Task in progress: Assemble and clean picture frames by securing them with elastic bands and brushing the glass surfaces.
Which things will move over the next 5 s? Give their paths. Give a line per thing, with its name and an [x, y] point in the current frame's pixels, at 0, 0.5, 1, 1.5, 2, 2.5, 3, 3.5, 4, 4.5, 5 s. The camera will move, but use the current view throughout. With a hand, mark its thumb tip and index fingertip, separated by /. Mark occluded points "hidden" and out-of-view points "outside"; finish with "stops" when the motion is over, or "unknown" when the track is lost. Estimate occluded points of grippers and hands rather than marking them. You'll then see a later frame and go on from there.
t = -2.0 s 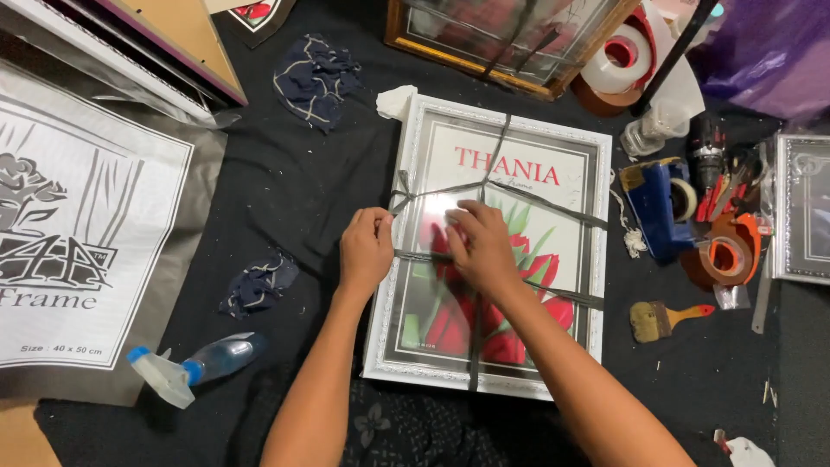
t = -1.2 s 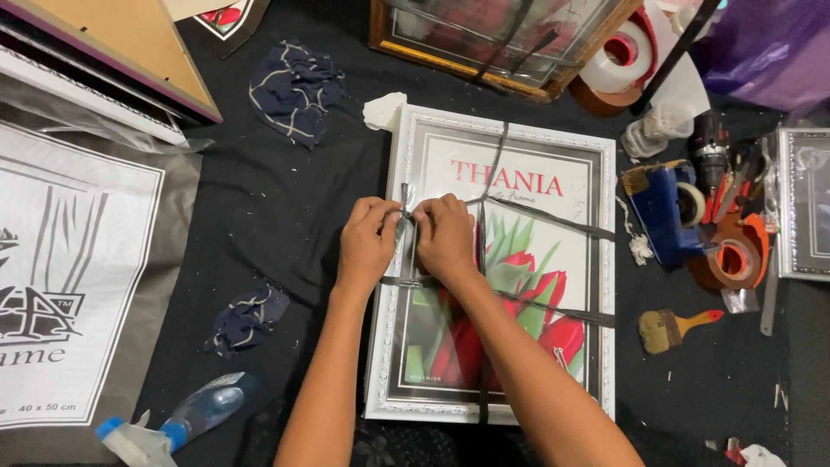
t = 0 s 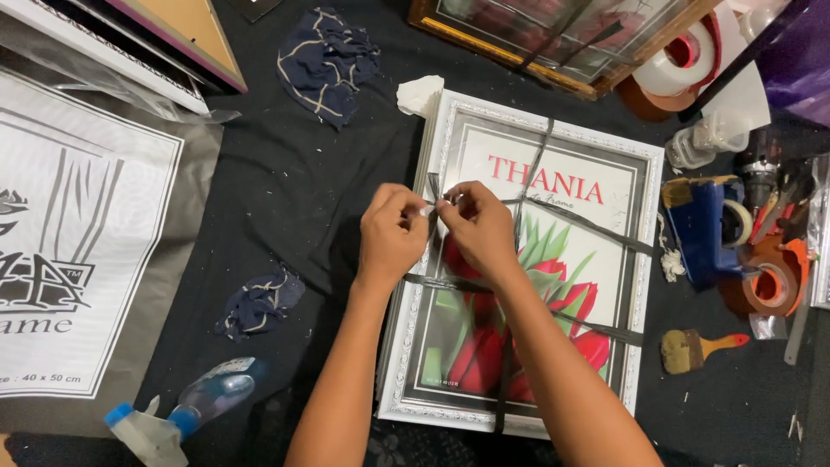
left hand: [413, 218]/[423, 208] [443, 234]/[444, 211] [436, 223]/[426, 202] [430, 211]/[425, 207] [433, 209]/[432, 204] [442, 207]/[437, 206] [439, 226]/[427, 220] [433, 213]/[429, 212] [439, 214]/[436, 213] [434, 215]/[431, 211] [438, 208]/[432, 211]
right hand: [441, 204]/[447, 199] [453, 227]/[446, 224] [455, 212]/[451, 206] [450, 203]/[451, 201] [449, 204]/[451, 201] [456, 216]/[453, 216] [446, 211]/[444, 207] stops

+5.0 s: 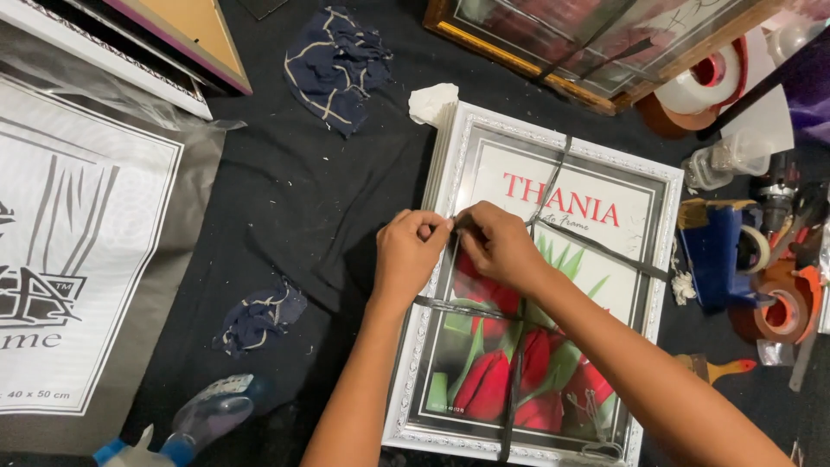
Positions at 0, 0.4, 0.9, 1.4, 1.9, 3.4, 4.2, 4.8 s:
left hand: [449, 227]/[443, 229] [449, 241]/[444, 237] [446, 234]/[437, 234] [437, 237]/[437, 234] [444, 237]/[444, 230] [447, 235]/[440, 234] [442, 236]/[438, 231] [439, 226]/[438, 198]
right hand: [461, 235]/[458, 227] [466, 234]/[461, 226] [461, 229]/[462, 223] [453, 233]/[457, 229] [457, 230]/[462, 219] [462, 233]/[458, 225] [450, 232]/[446, 227] [454, 231]/[461, 208]

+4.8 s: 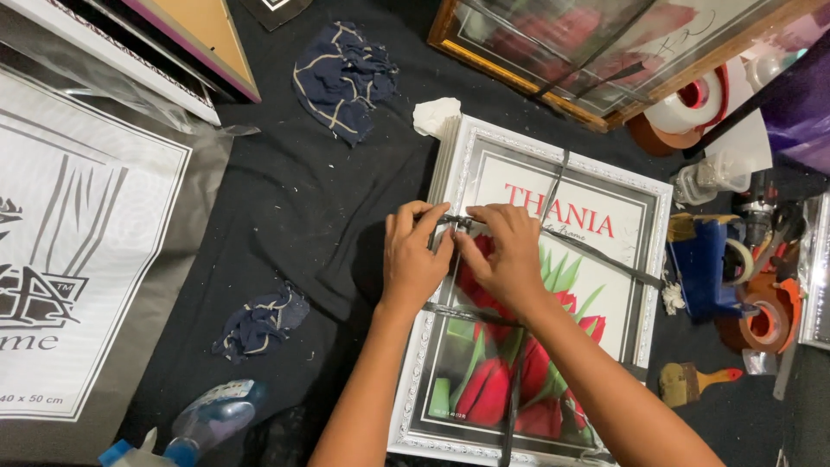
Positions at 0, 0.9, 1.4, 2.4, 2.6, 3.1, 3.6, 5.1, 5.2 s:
left hand: [447, 232]/[447, 204] [443, 229]/[443, 231] [446, 234]/[450, 231] [443, 233]/[444, 233] [442, 235]/[444, 233] [442, 234]/[443, 232] [442, 233]/[446, 233] [443, 231]/[448, 226] [442, 227]/[448, 221]
right hand: [461, 237]/[468, 215] [456, 235]/[460, 232] [460, 245]/[461, 241] [455, 239]/[455, 234] [456, 239]/[456, 237] [453, 241]/[455, 236] [451, 244]/[457, 236] [476, 233]/[470, 234] [494, 228]/[494, 211]

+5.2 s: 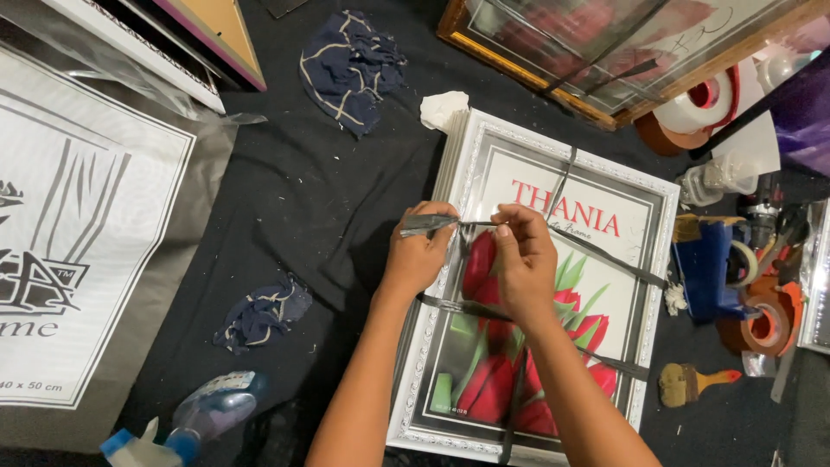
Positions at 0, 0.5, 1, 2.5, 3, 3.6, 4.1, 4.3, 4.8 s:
left hand: [451, 224]/[456, 218] [453, 239]/[460, 208] [464, 208]/[457, 235] [459, 211]/[449, 233] [426, 201]/[440, 228] [438, 238]/[426, 263] [415, 199]/[425, 176] [453, 238]/[440, 189] [467, 232]/[440, 178]
right hand: [504, 225]/[504, 209] [475, 235]/[477, 232] [462, 245]/[474, 242] [464, 216]/[462, 221] [464, 229]/[465, 224] [473, 216]/[471, 213] [471, 224]/[484, 195] [476, 221]/[474, 215] [462, 208]/[464, 203]

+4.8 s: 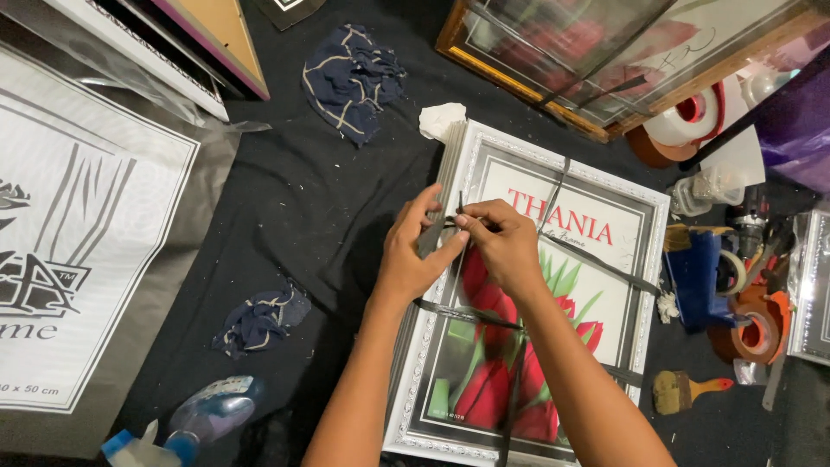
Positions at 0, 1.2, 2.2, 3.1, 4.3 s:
left hand: [462, 240]/[436, 188] [443, 242]/[451, 228] [474, 250]/[458, 262] [440, 234]/[448, 227] [458, 240]/[436, 209]
right hand: [457, 217]/[459, 212] [481, 236]/[468, 204] [472, 210]/[472, 196] [473, 230]/[500, 208] [466, 235]/[461, 220]

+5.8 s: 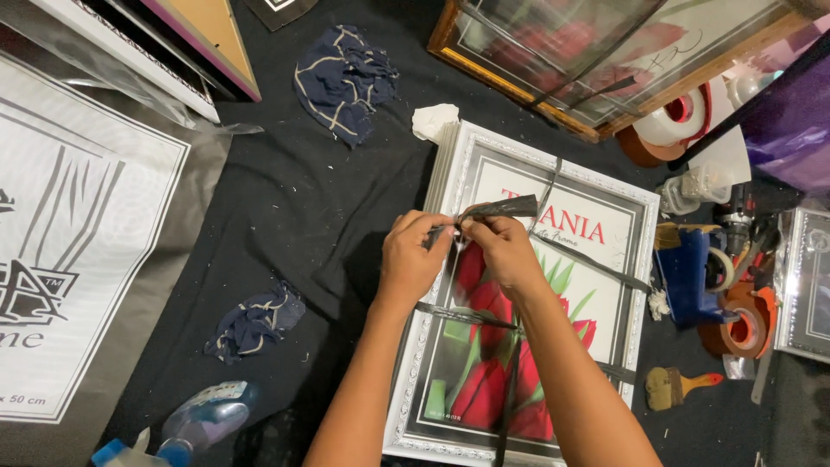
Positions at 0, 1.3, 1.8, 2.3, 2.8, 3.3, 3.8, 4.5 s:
black plastic tie band: [532, 232] [548, 241] [579, 261] [559, 243] [575, 244] [576, 240] [558, 245] [558, 237]
left hand: [451, 230]/[452, 221] [351, 198]/[360, 212] [546, 310]/[535, 298] [533, 264]/[522, 239] [533, 234]/[522, 236] [548, 220]/[543, 213] [561, 265]/[554, 237] [578, 245]/[537, 239]
right hand: [458, 221]/[458, 233] [754, 312]/[743, 306] [644, 405]/[649, 383] [594, 360]/[587, 347] [620, 371]/[605, 356] outside [798, 388]/outside [743, 366]/[753, 345]

